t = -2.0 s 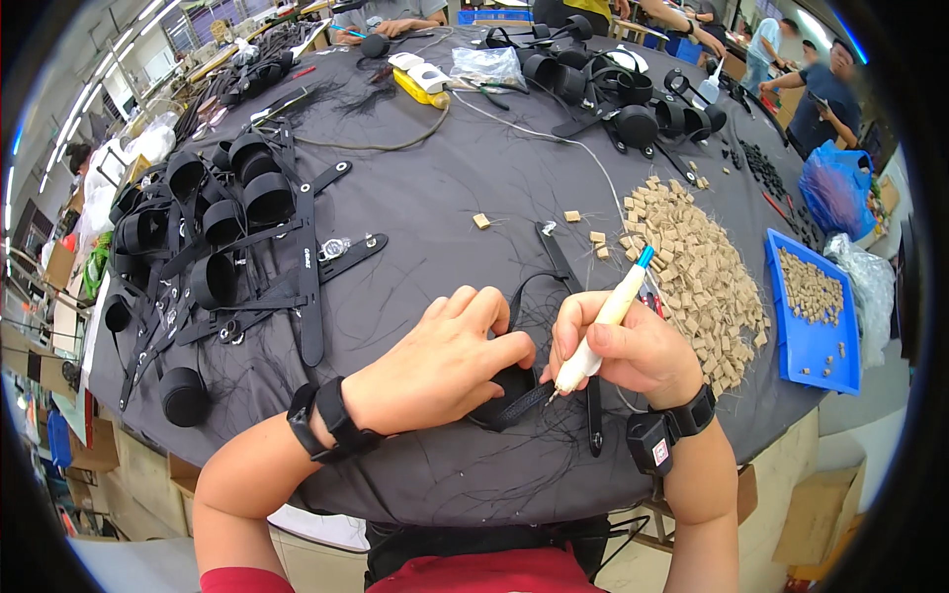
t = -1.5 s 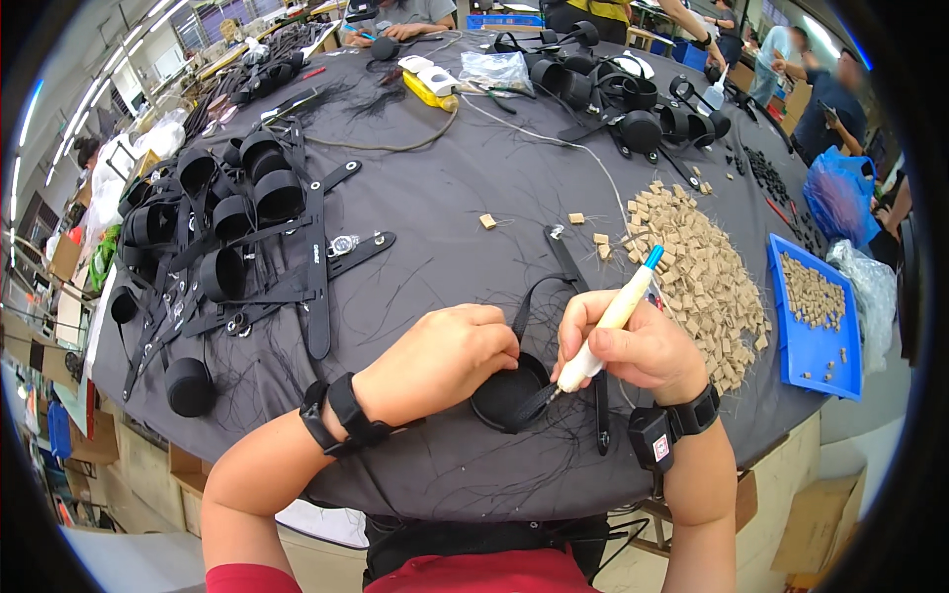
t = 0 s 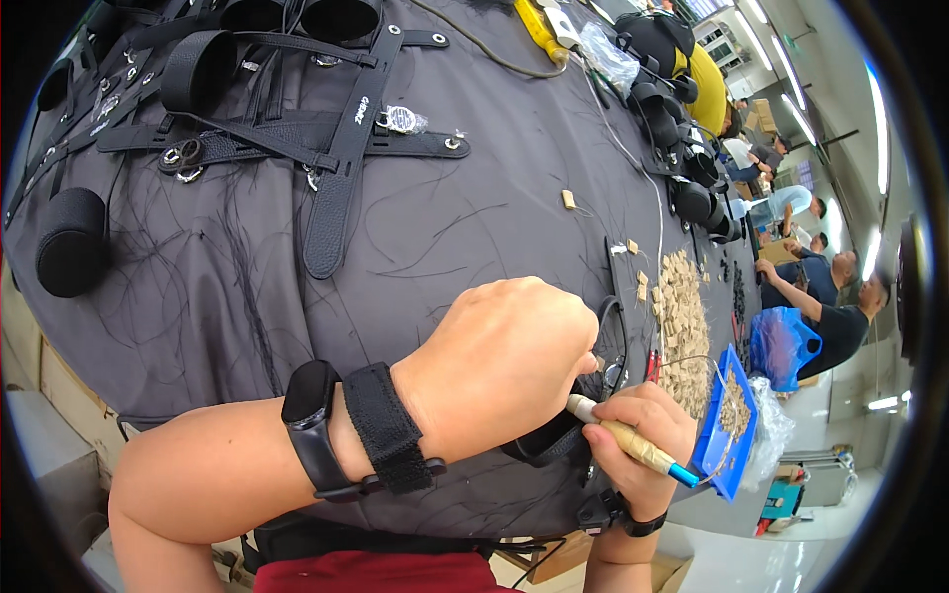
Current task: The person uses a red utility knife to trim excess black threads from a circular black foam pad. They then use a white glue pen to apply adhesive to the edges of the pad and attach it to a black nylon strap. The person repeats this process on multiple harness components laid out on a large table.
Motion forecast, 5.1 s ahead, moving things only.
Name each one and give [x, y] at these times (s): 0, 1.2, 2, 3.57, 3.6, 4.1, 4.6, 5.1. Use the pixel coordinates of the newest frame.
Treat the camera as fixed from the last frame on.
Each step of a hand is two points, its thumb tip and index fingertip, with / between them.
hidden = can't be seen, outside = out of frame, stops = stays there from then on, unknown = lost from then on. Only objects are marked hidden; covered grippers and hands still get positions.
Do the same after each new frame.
white pen tool with blue end: [629, 440] [630, 442] [632, 441] [623, 440] [623, 440] [621, 438] [729, 425] [753, 401]
black cup holder with strap: [546, 440] [543, 442] [543, 441] [537, 443] [537, 443] [535, 441] [557, 416] [624, 354]
left hand: [582, 357]/[564, 355] [585, 354]/[563, 355] [583, 351]/[561, 352] [579, 347]/[561, 348] [579, 347]/[561, 348] [579, 345]/[561, 346] [492, 188]/[527, 108] [550, 396]/[566, 364]
right hand: [577, 429]/[602, 410] [570, 428]/[592, 406] [573, 427]/[598, 404] [560, 429]/[586, 402] [560, 430]/[586, 401] [560, 428]/[586, 402] [747, 415]/[721, 404] [772, 394]/[759, 398]

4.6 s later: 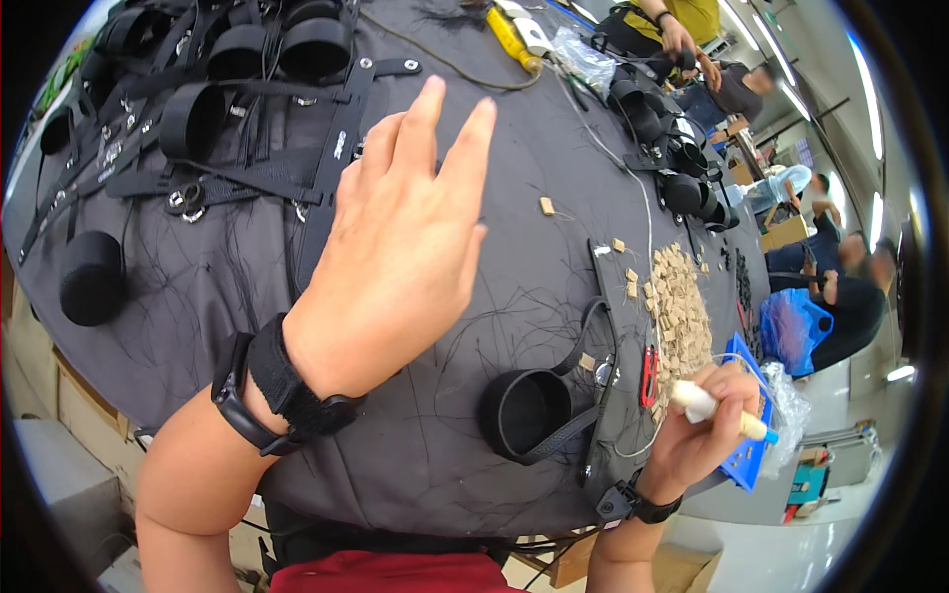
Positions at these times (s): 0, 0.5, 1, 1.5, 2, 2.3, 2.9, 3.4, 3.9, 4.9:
white pen tool with blue end: [722, 414] [755, 388] [752, 400] [746, 403] [709, 342] [714, 341] [686, 347] [614, 325] [606, 336] [554, 355]
black cup holder with strap: [534, 412] [602, 350] [694, 148] hidden hidden hidden hidden hidden hidden hidden
black cup holder with strap and metal ring: [337, 148] [337, 148] [337, 148] [364, 94] [313, 126] outside [472, 365] [503, 363] [455, 364] [449, 364]
left hand: [458, 205]/[479, 127] [532, 394]/[544, 363] [703, 182]/[706, 147] [364, 181]/[328, 145] [329, 108]/[315, 93] outside [429, 360]/[460, 327] [486, 364]/[508, 320] [454, 326]/[444, 316] [441, 306]/[447, 296]
right hand: [739, 402]/[713, 394] [775, 379]/[761, 384] [768, 383]/[752, 389] [762, 382]/[745, 388] [721, 322]/[705, 326] [725, 324]/[710, 326] [692, 333]/[671, 317] [584, 303]/[578, 318] [572, 313]/[564, 328] [490, 339]/[501, 336]

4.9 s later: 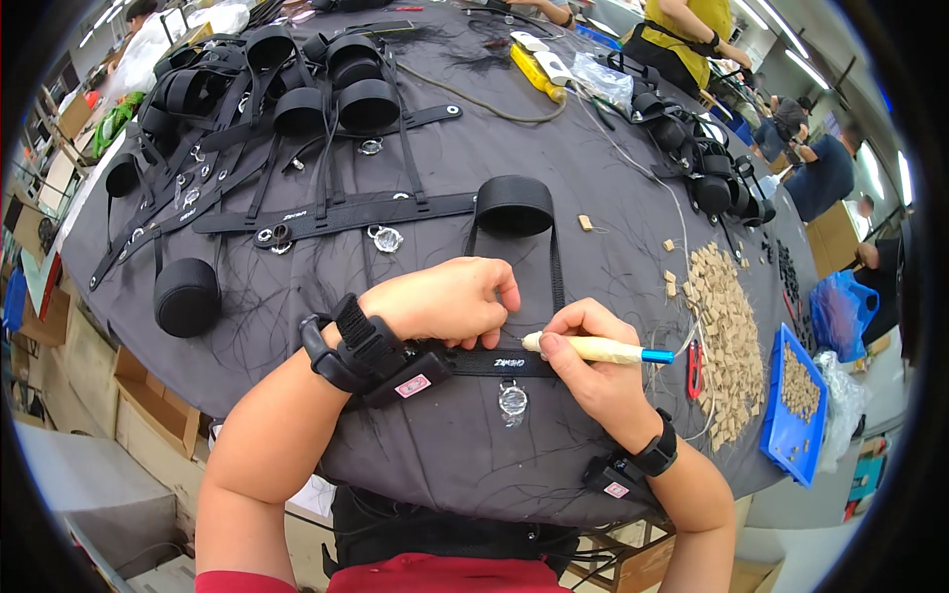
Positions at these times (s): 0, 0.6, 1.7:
white pen tool with blue end: [596, 348] [638, 333] [657, 327]
black cup holder with strap and metal ring: [507, 362] [525, 359] [574, 360]
left hand: [499, 315]/[504, 309] [497, 325]/[492, 318] [504, 330]/[518, 294]
right hand: [540, 338]/[550, 336] [591, 316]/[591, 321] [626, 304]/[616, 317]

